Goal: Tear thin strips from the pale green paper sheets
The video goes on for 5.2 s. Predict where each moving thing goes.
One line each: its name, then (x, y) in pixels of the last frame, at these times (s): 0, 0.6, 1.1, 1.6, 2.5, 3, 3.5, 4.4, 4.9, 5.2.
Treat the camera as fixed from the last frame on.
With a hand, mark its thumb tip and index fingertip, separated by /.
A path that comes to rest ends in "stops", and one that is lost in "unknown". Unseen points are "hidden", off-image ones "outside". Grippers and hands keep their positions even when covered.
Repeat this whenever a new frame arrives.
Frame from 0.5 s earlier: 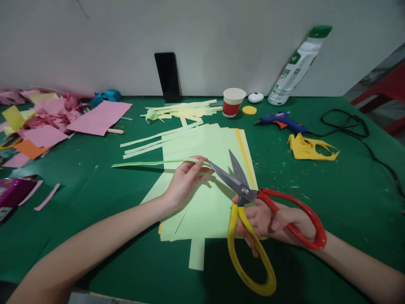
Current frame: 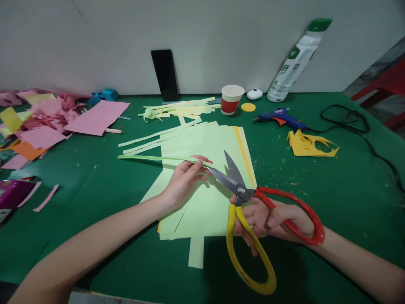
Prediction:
scissors with red and yellow handles: (242, 192) (258, 199) (265, 205) (275, 213) (270, 217) (264, 214) (267, 185) (275, 125) stops
pale green paper strip: (166, 159) (174, 156) (159, 130) (184, 151) (184, 151) (184, 147) (124, 91) (205, 152) (259, 133) hidden
left hand: (203, 159)/(209, 162) (212, 168)/(213, 173) (206, 154)/(205, 140) (232, 177)/(221, 168) (229, 182)/(214, 173) (224, 182)/(218, 170) (156, 98)/(149, 100) (234, 153)/(223, 190) unknown
right hand: (272, 226)/(236, 208) (283, 222)/(249, 224) unknown

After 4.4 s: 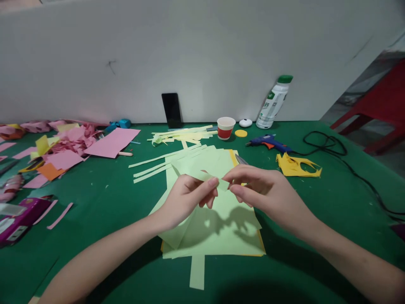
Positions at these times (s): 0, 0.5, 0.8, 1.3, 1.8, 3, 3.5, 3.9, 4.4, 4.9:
pale green paper strip: (202, 176) (226, 168) (232, 169) (244, 195) (256, 194) (237, 208) (240, 205) (236, 203) (232, 197) (232, 192)
left hand: (220, 176)/(215, 202) (249, 201)/(243, 169) (249, 168)/(251, 176) (267, 172)/(271, 170) (270, 258)/(256, 262) (224, 169)/(219, 193) (225, 173)/(220, 194) (220, 166)/(216, 187) (223, 170)/(216, 192) (223, 173)/(217, 191)
right hand: (226, 186)/(221, 188) (258, 163)/(269, 181) (268, 160)/(277, 179) (260, 154)/(265, 164) (247, 141)/(254, 145) (225, 165)/(244, 185) (227, 165)/(240, 183) (227, 162)/(236, 180) (226, 162)/(238, 181) (225, 165)/(239, 181)

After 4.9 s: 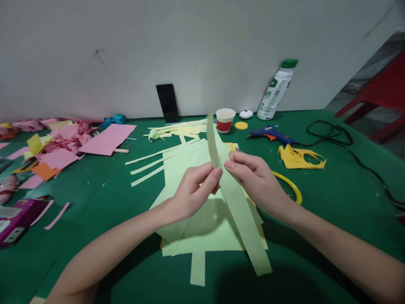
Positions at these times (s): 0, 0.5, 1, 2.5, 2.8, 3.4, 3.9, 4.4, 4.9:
pale green paper strip: (232, 189) (228, 186) (223, 191) (215, 205) (212, 206) (209, 203) (212, 202) (214, 198) (213, 197)
left hand: (221, 168)/(215, 189) (217, 164)/(212, 183) (216, 172)/(209, 190) (211, 188)/(206, 194) (209, 188)/(204, 193) (208, 186)/(209, 190) stops
right hand: (223, 160)/(240, 177) (222, 157)/(232, 175) (218, 164)/(230, 180) (211, 184)/(218, 192) (209, 186)/(216, 193) (208, 186)/(217, 194) (209, 184)/(215, 191) (211, 180)/(215, 187) (212, 181)/(215, 187)

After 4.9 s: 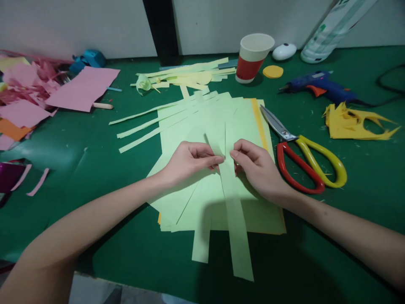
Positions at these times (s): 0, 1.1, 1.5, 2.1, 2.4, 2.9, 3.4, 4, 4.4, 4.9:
pale green paper strip: (229, 176) (226, 168) (226, 166) (227, 163) (223, 158) (222, 152) (221, 150) (224, 147) (225, 145) (225, 141)
left hand: (226, 160)/(221, 167) (226, 160)/(223, 164) (224, 153)/(221, 158) (225, 154)/(221, 162) (224, 155)/(221, 161) (225, 156)/(220, 167) (224, 153)/(224, 160) (225, 158)/(222, 164) (223, 152)/(223, 158) (225, 155)/(223, 163)

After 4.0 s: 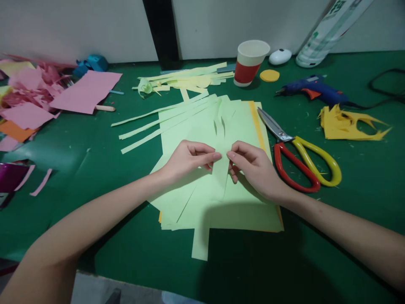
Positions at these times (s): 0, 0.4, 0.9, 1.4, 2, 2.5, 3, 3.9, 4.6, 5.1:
pale green paper strip: (222, 147) (223, 145) (223, 141) (222, 139) (223, 138) (223, 134) (224, 131) (224, 128) (226, 121) (234, 111)
left hand: (223, 157)/(220, 163) (221, 152)/(221, 158) (223, 154)/(221, 162) (220, 150)/(219, 155) (221, 151)/(219, 158) (221, 151)/(220, 157) (221, 151)/(222, 157) (221, 150)/(220, 153) (223, 151)/(226, 157) (220, 151)/(216, 163)
right hand: (224, 153)/(230, 162) (226, 150)/(231, 163) (223, 153)/(232, 162) (224, 151)/(228, 158) (224, 151)/(231, 161) (223, 153)/(232, 165) (228, 148)/(234, 158) (221, 155)/(230, 162) (221, 153)/(228, 158) (234, 140)/(230, 125)

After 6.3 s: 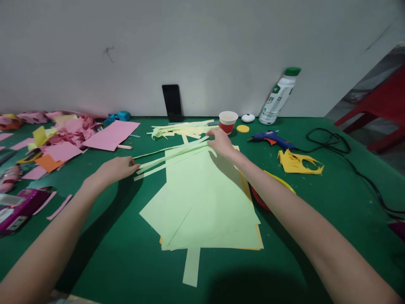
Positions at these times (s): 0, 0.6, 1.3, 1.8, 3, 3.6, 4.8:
pale green paper strip: (194, 236) (193, 225) (190, 228) (190, 227) (204, 227) (204, 228) (201, 220)
left hand: (145, 164)/(137, 169) (202, 158)/(204, 163) (231, 161)/(244, 176) (234, 171)/(248, 175) (232, 180)/(233, 181) (231, 180)/(228, 182) (233, 173)/(233, 182)
right hand: (205, 139)/(205, 135) (202, 167)/(204, 167) (232, 166)/(229, 167) (240, 164)/(241, 168) (232, 179)/(234, 185) (230, 180)/(232, 187) (234, 162)/(246, 170)

